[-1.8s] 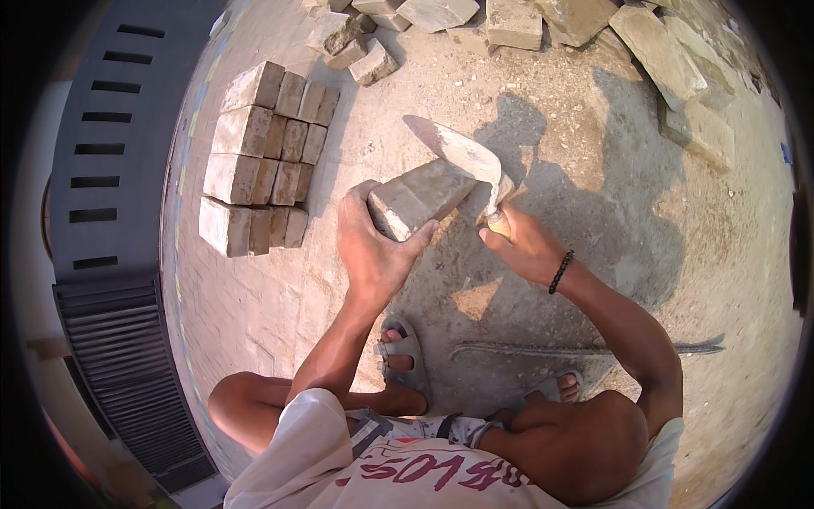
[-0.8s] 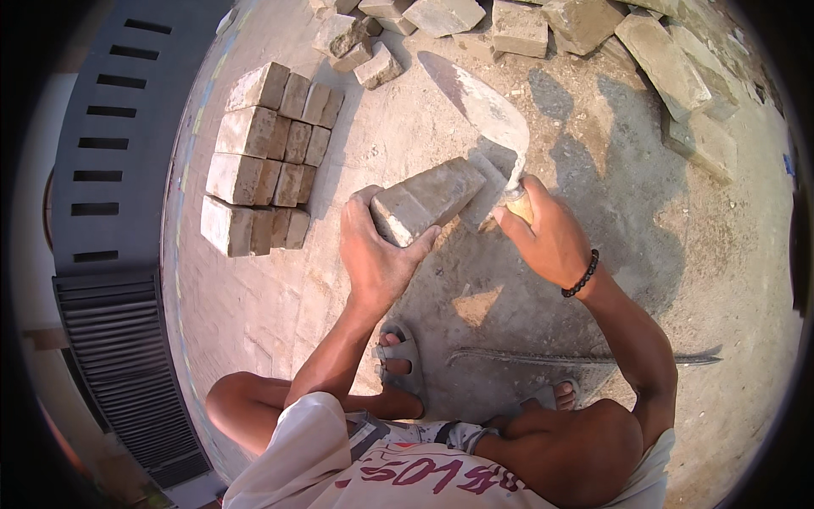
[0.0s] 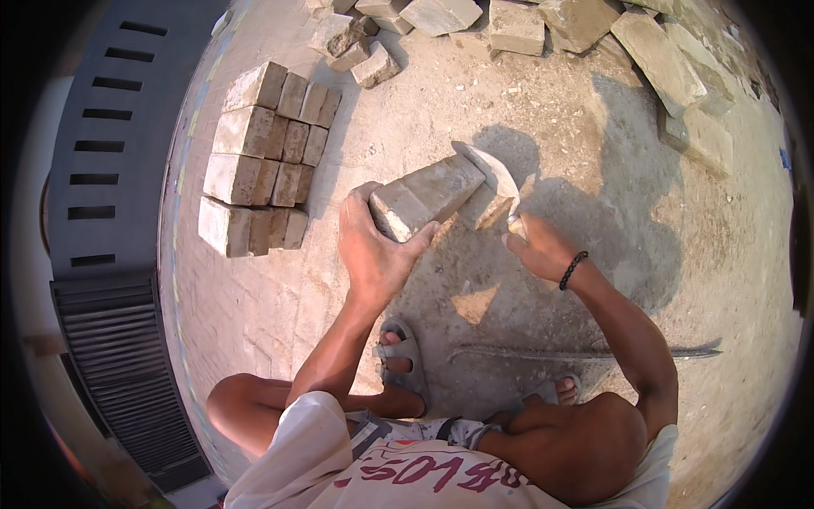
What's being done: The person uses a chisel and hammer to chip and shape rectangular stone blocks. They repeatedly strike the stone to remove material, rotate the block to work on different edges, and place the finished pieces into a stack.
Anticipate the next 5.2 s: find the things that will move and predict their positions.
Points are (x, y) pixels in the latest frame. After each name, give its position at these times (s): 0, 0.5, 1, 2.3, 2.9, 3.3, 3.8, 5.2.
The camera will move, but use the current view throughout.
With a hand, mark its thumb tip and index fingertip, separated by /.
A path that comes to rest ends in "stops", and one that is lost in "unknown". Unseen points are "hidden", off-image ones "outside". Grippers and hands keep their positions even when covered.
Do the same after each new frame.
metal trowel with wooden handle: (496, 176) (472, 153) (454, 162) (485, 130) (470, 181) (478, 149) (484, 164) (468, 190)
left hand: (429, 228)/(374, 191) (424, 232)/(360, 199) (430, 228)/(374, 194) (433, 235)/(371, 199) (438, 236)/(383, 217) (435, 242)/(383, 224) (426, 243)/(376, 224) (366, 203)/(372, 196)
right hand: (503, 239)/(514, 222) (494, 249)/(509, 231) (476, 249)/(488, 229) (501, 234)/(513, 206) (490, 274)/(497, 258) (493, 274)/(497, 263) (493, 257)/(504, 238) (516, 253)/(523, 234)

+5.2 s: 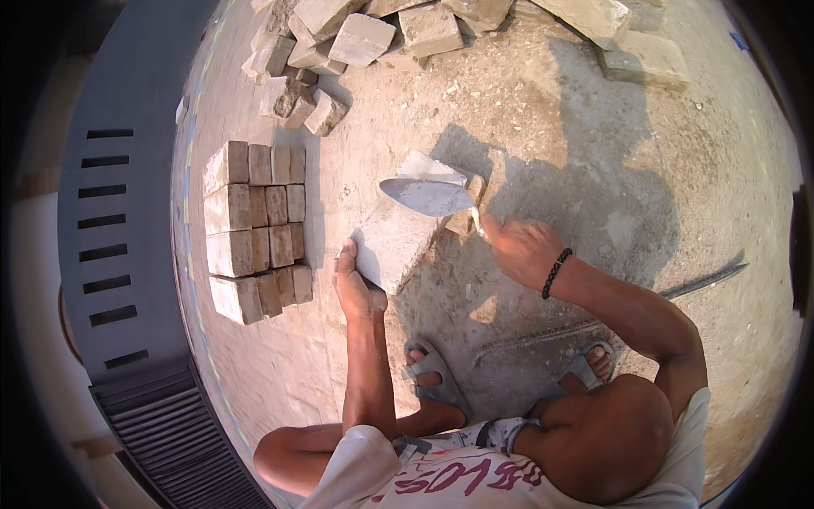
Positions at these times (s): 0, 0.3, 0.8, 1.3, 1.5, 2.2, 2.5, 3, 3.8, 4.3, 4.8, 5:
rectangular stone block: (404, 229) (413, 229) (420, 208) (426, 207) (422, 214) (427, 214) (425, 214) (424, 213) (417, 227) (424, 255) (393, 207) (397, 211)
metal trowel with wooden handle: (439, 199) (446, 176) (444, 137) (455, 171) (430, 186) (438, 195) (452, 217) (460, 193) (455, 198) (508, 200) (452, 155) (451, 190)
left hand: (351, 240)/(357, 232) (367, 253)/(380, 243) (449, 232)/(382, 203) (453, 236)/(383, 210) (452, 238)/(382, 211) (455, 240)/(386, 211) (453, 241)/(385, 210) (450, 240)/(384, 211) (384, 186)/(394, 173) (421, 274)/(395, 224) (375, 248)/(332, 213) (378, 252)/(337, 218)
right hand: (503, 243)/(504, 222) (500, 239)/(506, 214) (497, 229)/(500, 196) (487, 229)/(500, 215) (482, 230)/(492, 212) (490, 223)/(490, 205) (504, 242)/(505, 223) (509, 250)/(515, 231) (512, 254)/(515, 229) (533, 264)/(538, 243) (497, 264)/(506, 233) (489, 258)/(497, 239)

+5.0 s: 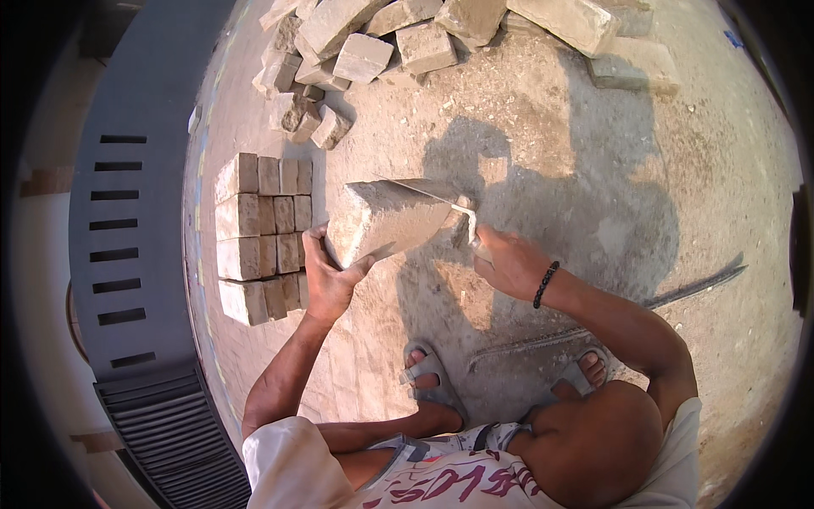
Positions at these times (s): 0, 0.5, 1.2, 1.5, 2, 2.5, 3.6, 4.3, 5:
metal trowel with wooden handle: (439, 200) (483, 171) (486, 144) (481, 110) (449, 163) (457, 176) (438, 173) (456, 97) (447, 112)
left hand: (372, 258)/(335, 227) (366, 258)/(328, 216) (381, 239)/(340, 200) (375, 271)/(337, 232) (388, 266)/(347, 221) (388, 265)/(347, 223) (376, 268)/(337, 235) stops
right hand: (475, 263)/(484, 246) (507, 236)/(512, 216) (510, 235)/(509, 207) (491, 238)/(500, 206) (489, 244)/(505, 234) (495, 246)/(510, 231) (475, 242)/(486, 214) (481, 222)/(496, 203) (483, 221)/(496, 197)

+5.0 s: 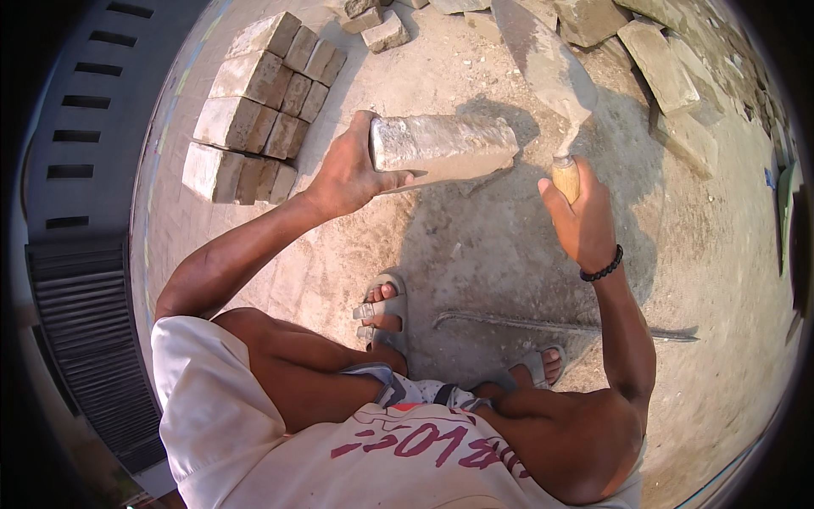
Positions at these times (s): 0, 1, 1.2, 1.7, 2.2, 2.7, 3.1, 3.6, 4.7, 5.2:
rectangular stone block: (443, 149) (431, 151) (420, 151) (425, 150) (424, 148) (425, 148) (430, 147) (431, 147) (435, 149) (440, 148)
metal trowel with wooden handle: (557, 79) (569, 92) (491, 110) (497, 131) (546, 109) (514, 98) (498, 135) (539, 94) (529, 80) (509, 115)
left hand: (415, 182)/(382, 125) (395, 186)/(368, 129) (385, 187)/(360, 132) (386, 183)/(362, 125) (386, 181)/(361, 123) (386, 179)/(360, 122) (392, 177)/(366, 120) (395, 178)/(366, 119) (400, 179)/(373, 119) (408, 181)/(379, 121)
right hand: (540, 186)/(555, 171) (537, 190)/(548, 171) (526, 196)/(538, 177) (525, 191)/(539, 176) (531, 198)/(541, 180) (533, 204)/(547, 185) (530, 213)/(543, 196) (529, 200)/(542, 179) (527, 196)/(539, 180) (525, 195)/(540, 178)

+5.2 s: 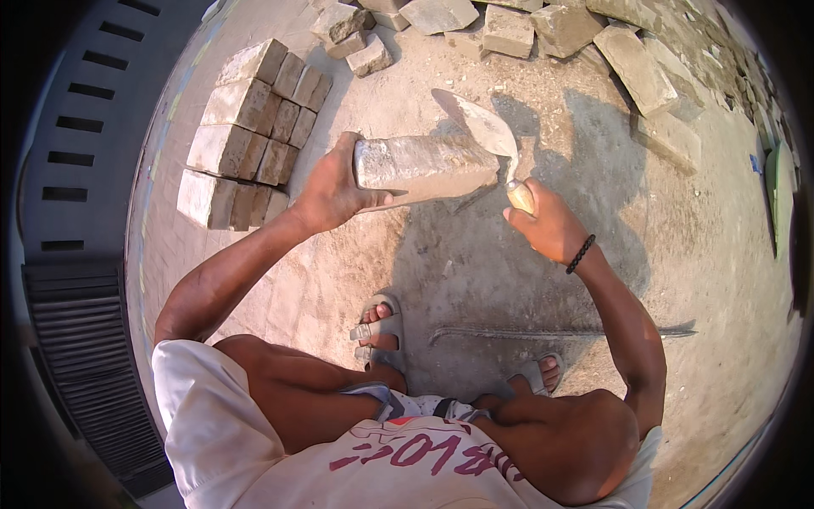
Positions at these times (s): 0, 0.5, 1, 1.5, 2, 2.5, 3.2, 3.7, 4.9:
metal trowel with wooden handle: (490, 131) (558, 94) (492, 118) (489, 140) (552, 107) (499, 122) (487, 172) (516, 97) (525, 93)
left hand: (395, 202)/(364, 144) (397, 199)/(365, 148) (401, 199)/(366, 148) (406, 199)/(371, 148) (404, 200)/(369, 150) (407, 200)/(373, 148) (410, 204)/(377, 147) (405, 204)/(374, 146) (418, 193)/(382, 144)
right hand: (509, 207)/(524, 189) (511, 209)/(526, 192) (503, 218)/(518, 200) (507, 214)/(523, 196) (508, 213)/(522, 196) (501, 224)/(516, 210) (505, 229)/(519, 215) (499, 220)/(514, 199) (509, 207)/(523, 188)

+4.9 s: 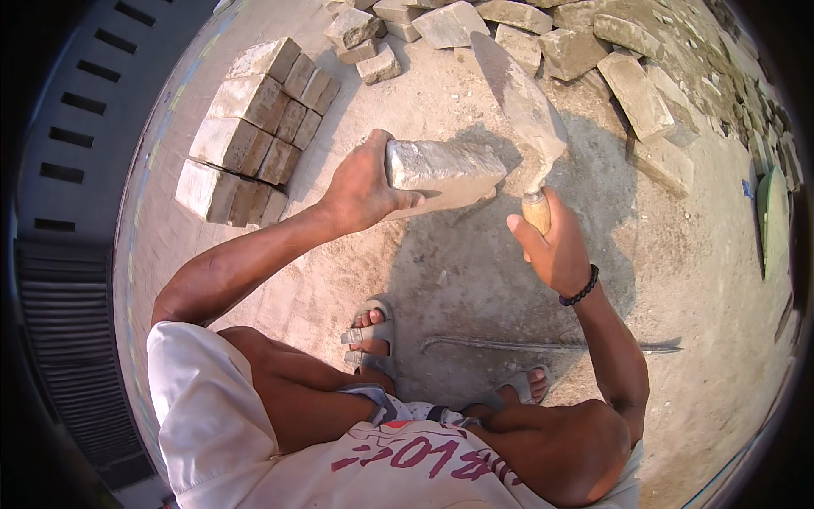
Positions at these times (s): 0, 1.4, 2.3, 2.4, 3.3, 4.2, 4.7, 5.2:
metal trowel with wooden handle: (530, 115) (505, 151) (488, 155) (501, 137) (505, 118) (490, 149) (494, 134) (492, 112)
right hand: (509, 221)/(522, 204) (498, 228)/(515, 216) (504, 224)/(519, 212) (506, 221)/(520, 210) (503, 213)/(517, 203) (502, 228)/(510, 211) (494, 221)/(508, 212) (492, 215)/(506, 205)

